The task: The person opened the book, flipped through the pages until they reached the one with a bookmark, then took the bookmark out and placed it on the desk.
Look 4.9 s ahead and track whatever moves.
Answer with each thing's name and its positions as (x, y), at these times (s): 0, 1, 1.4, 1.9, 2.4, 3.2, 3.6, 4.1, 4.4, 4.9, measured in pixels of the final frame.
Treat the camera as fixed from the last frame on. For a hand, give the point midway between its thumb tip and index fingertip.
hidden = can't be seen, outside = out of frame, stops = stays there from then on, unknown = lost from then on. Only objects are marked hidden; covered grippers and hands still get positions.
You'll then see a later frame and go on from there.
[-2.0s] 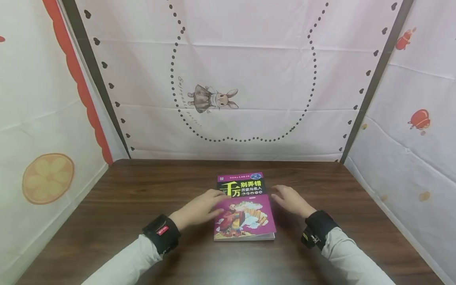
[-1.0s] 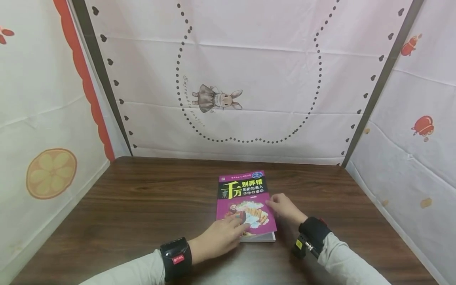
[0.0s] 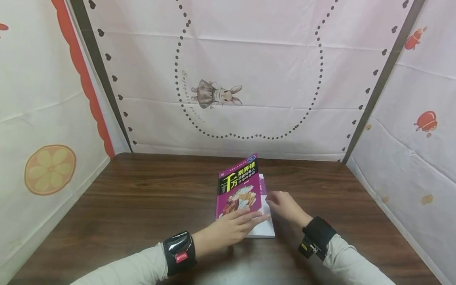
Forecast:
purple paperback book: (242, 199) (231, 199) (220, 201) stops
left hand: (239, 228) (211, 216) (198, 221) (199, 223) (200, 222) (213, 223) (208, 217) (203, 204) (190, 195) (187, 195)
right hand: (256, 200) (253, 227) (253, 226) (257, 226) (257, 219) (238, 195) (237, 189) (257, 220) (258, 226) (256, 229)

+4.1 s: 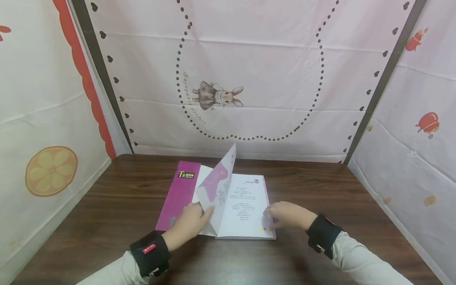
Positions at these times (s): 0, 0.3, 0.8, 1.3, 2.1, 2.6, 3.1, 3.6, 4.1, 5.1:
left hand: (204, 205) (192, 197) (188, 196) (194, 219) (198, 221) (211, 225) (216, 224) (216, 222) (211, 217) (191, 194)
right hand: (258, 221) (259, 228) (258, 231) (258, 229) (261, 225) (259, 216) (254, 203) (252, 201) (257, 200) (254, 227)

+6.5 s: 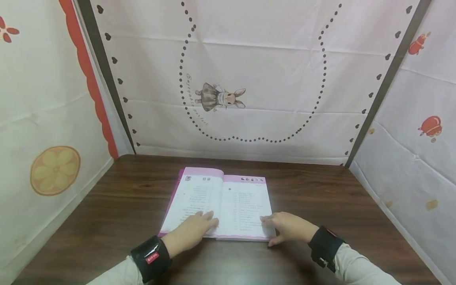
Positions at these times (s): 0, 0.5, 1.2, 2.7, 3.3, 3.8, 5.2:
left hand: (205, 226) (205, 226) (203, 225) (218, 220) (206, 210) (185, 204) (201, 226)
right hand: (254, 232) (256, 232) (257, 229) (250, 194) (255, 223) (254, 229) (253, 231)

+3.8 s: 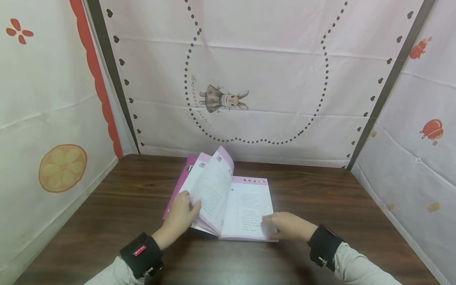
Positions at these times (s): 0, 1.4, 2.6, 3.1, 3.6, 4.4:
left hand: (189, 203) (203, 225) (210, 225) (221, 225) (216, 222) (200, 212)
right hand: (256, 229) (255, 231) (256, 218) (254, 210) (253, 198) (255, 229)

